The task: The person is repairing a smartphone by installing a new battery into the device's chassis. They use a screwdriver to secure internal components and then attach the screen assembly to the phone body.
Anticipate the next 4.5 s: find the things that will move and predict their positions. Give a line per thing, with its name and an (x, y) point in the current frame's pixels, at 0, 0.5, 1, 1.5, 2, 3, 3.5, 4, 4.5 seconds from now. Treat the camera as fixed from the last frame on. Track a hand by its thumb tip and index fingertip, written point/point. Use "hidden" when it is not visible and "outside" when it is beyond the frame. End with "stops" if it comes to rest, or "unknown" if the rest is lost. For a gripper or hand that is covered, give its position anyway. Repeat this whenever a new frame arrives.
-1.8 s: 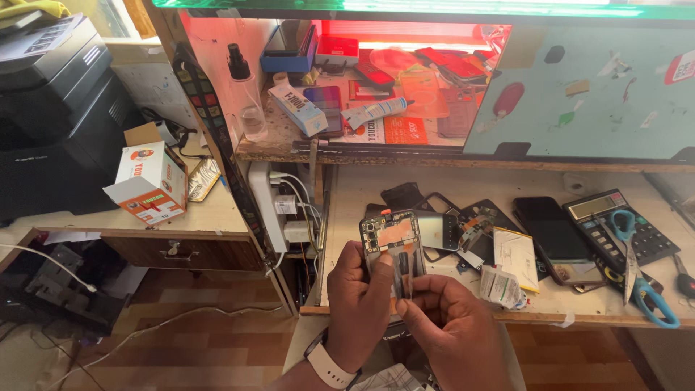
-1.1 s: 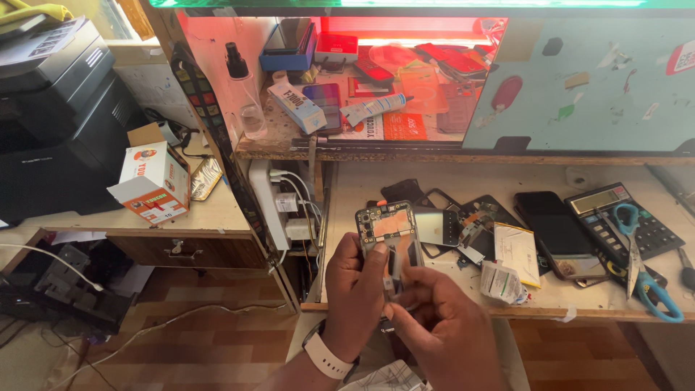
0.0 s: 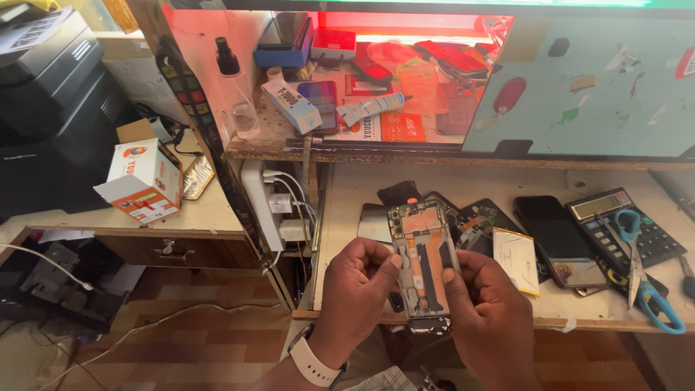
opened smartphone chassis: (422, 265) (431, 262) (429, 255) (432, 257) (415, 264) (402, 255) stops
white Vivo battery: (516, 260) (516, 260) (516, 260) (516, 260) (516, 260) (508, 249) (571, 238) (429, 261) (483, 221)
left hand: (397, 259)/(393, 260) (403, 257)/(386, 234) (403, 279)/(393, 250) (408, 281)/(409, 264) (397, 262)/(396, 242) (384, 252)/(377, 232) (387, 248)/(382, 231) (383, 252)/(381, 231) (380, 251)/(380, 231)
right hand: (448, 271)/(449, 260) (454, 272)/(459, 258) (453, 267)/(464, 242) (425, 282)/(466, 227) (414, 293)/(418, 267) (487, 257)/(532, 246) (597, 235)/(602, 224) (455, 250)/(460, 233) (513, 201)/(513, 198)

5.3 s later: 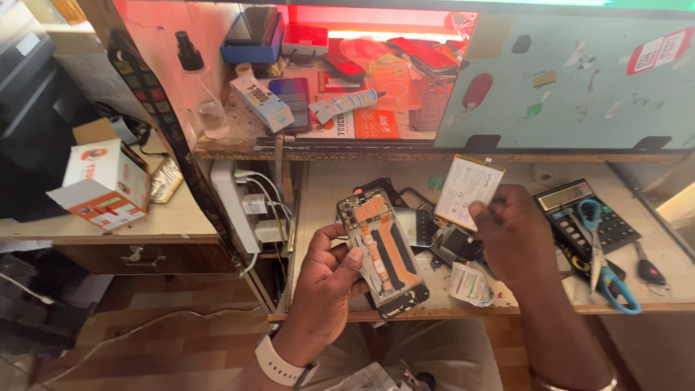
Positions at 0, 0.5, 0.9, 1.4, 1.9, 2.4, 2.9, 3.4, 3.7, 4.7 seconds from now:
white Vivo battery: (468, 193) (486, 194) (403, 257) (385, 264) (383, 267) (386, 272) stops
left hand: (356, 249)/(356, 230) (359, 252)/(356, 232) (359, 252)/(358, 229) (361, 254)/(360, 230) (372, 269)/(356, 229) (370, 278)/(363, 230) (372, 280)/(368, 232) (371, 266)/(378, 240) (364, 263)/(371, 239) (373, 275)/(377, 244)
right hand: (477, 205)/(485, 198) (503, 196)/(509, 193) (427, 259)/(421, 250) (406, 263)/(412, 245) (408, 268)/(408, 244) (410, 273)/(405, 258) (406, 279)/(406, 272) (410, 272)/(406, 262) (428, 257)/(407, 264) (402, 244)/(399, 229)

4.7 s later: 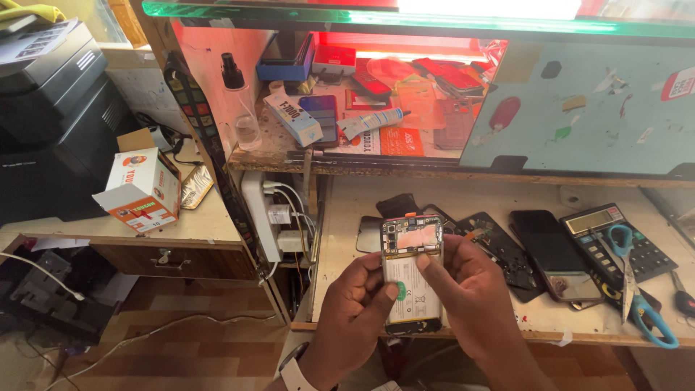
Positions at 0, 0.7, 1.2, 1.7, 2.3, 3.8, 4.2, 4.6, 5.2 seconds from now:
opened smartphone chassis: (413, 274) (417, 281) (367, 245) (375, 241) (357, 262) (356, 256) (363, 260) (363, 263) (369, 265)
white Vivo battery: (413, 289) (418, 295) (368, 248) (376, 245) (356, 268) (356, 264) (363, 269) (362, 272) (371, 273)
crumpled white wrapper: hidden hidden (491, 300) (533, 268) (520, 238) (527, 244) stops
black motherboard cover plate: hidden hidden (473, 256) (473, 256) (473, 256) (473, 256) (461, 250) (464, 241) (507, 225)
silver-blue display panel with orange flex cable: (370, 234) (370, 234) (370, 234) (370, 234) (370, 234) (405, 270) (408, 278) stops
left hand: (396, 288)/(399, 258) (399, 294)/(404, 265) (339, 243)/(354, 234) (358, 267)/(356, 230) (335, 253)/(347, 247) (331, 252)/(342, 243) (339, 255)/(351, 245) (339, 257)/(352, 246) (347, 259)/(358, 249)
right hand: (424, 259)/(420, 245) (427, 254)/(419, 241) (482, 312)/(520, 276) (517, 285)/(544, 272) (502, 266)/(525, 246) (397, 308)/(430, 280) (449, 257)/(463, 229) (465, 242)/(476, 211) (518, 219)/(517, 215)

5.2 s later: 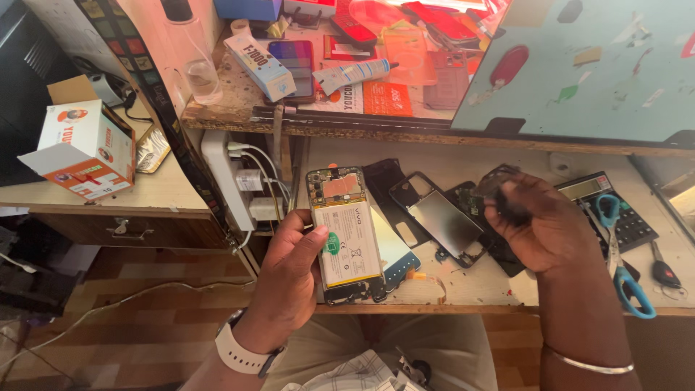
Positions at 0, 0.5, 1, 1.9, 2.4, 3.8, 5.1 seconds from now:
opened smartphone chassis: (345, 235) (347, 233) (349, 239) (346, 253) (349, 273) (339, 274) (577, 341)
white Vivo battery: (347, 243) (349, 242) (351, 249) (343, 275) (346, 292) (337, 299) (574, 356)
black motherboard cover plate: (500, 190) (476, 188) (404, 168) (333, 200) (356, 229) (352, 224) (591, 304)
left hand: (320, 228)/(333, 216) (320, 228)/(331, 211) (326, 235)/(337, 211) (320, 231)/(338, 220) (330, 226)/(337, 244) (327, 236)/(329, 211) (591, 310)/(585, 287)
right hand: (512, 184)/(511, 180) (490, 182)/(488, 175) (407, 173)/(417, 164) (358, 249)/(328, 208) (387, 227)/(399, 201) (486, 282)/(496, 273) (635, 348)/(655, 347)

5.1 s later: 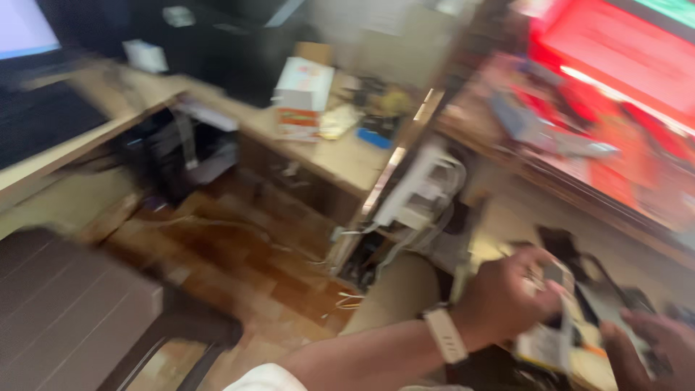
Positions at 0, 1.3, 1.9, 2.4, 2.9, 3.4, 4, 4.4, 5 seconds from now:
opened smartphone chassis: (546, 320) (289, 294) (288, 295) (291, 299) (275, 294) (271, 296) (266, 292) (270, 292) (270, 299)
white Vivo battery: (545, 337) (292, 309) (291, 310) (293, 311) (276, 306) (274, 307) (267, 305) (272, 304) (273, 311)
black motherboard cover plate: (554, 280) (275, 240) (275, 239) (274, 239) (248, 239) (246, 246) (240, 239) (244, 238) (247, 241)
black working smartphone: hidden (498, 202) (513, 188) (641, 188) (604, 184) hidden hidden hidden (612, 190)
left hand: (555, 288)/(546, 263) (253, 258)/(256, 232) (254, 261)/(256, 234) (258, 260)/(259, 231) (201, 258)/(230, 231) (177, 267)/(230, 239) (170, 259)/(220, 230) (175, 256)/(224, 229) (185, 257)/(230, 230)
right hand: (600, 307)/(617, 303) (501, 251)/(543, 208) (519, 226)/(566, 145) (638, 217)/outside (537, 232)/(564, 209) (383, 309)/(379, 287) (363, 317)/(349, 268) (386, 272)/(365, 255) (382, 323)/(366, 291)

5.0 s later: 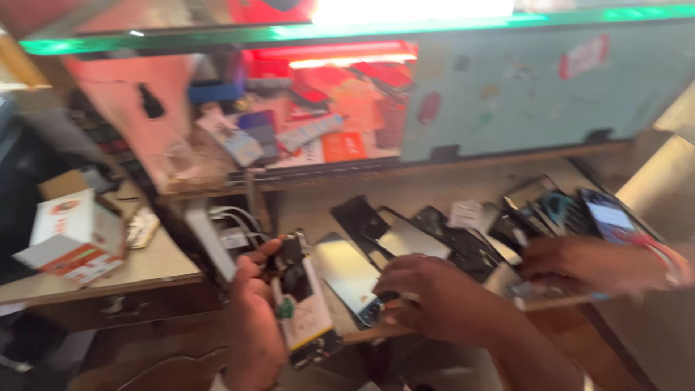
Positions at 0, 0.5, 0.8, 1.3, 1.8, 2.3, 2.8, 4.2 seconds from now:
opened smartphone chassis: (302, 300) (308, 293) (308, 293) (324, 376) (307, 299) (305, 303) (285, 298) (274, 286)
white Vivo battery: (304, 310) (309, 302) (308, 302) (326, 388) (308, 307) (305, 313) (286, 311) (277, 300)
black motherboard cover plate: (287, 253) (296, 249) (299, 248) (320, 349) (301, 254) (302, 260) (284, 265) (272, 265)
small screwdriver: hidden hidden (499, 275) (526, 306) (485, 226) (471, 235) (473, 239) (467, 257)
left hand: (243, 261)/(275, 245) (257, 250)/(287, 241) (262, 252)/(288, 241) (288, 341)/(310, 333) (267, 253)/(294, 246) (268, 257)/(288, 254) (246, 260)/(275, 257) (232, 257)/(264, 257)
right hand: (390, 318)/(378, 293) (512, 288)/(490, 276) (508, 280)/(490, 265) (519, 312)/(512, 287) (466, 241)/(454, 222) (446, 234)/(451, 233) (460, 246)/(466, 210) (453, 262)/(456, 240)

